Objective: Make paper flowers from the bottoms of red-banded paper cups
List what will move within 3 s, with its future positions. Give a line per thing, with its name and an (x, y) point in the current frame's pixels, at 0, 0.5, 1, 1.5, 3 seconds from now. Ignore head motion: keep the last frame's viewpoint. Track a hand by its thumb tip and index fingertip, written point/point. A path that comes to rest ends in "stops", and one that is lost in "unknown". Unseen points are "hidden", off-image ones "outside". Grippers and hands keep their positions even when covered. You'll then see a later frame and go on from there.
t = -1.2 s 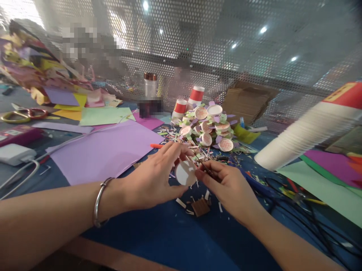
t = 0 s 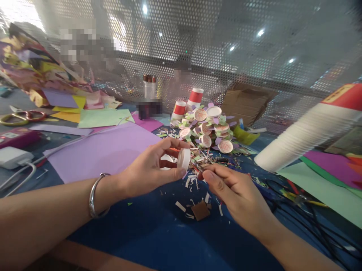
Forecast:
white paper cup bottom: (184, 160) (185, 162) (186, 165) stops
left hand: (191, 170)/(190, 150) (185, 175)/(197, 154) (180, 178)/(201, 157) (184, 180)/(200, 158) (185, 181)/(196, 155)
right hand: (203, 171)/(204, 186) (200, 175)/(205, 196) (202, 178)/(217, 204) (203, 177)/(214, 203) (200, 181)/(218, 207)

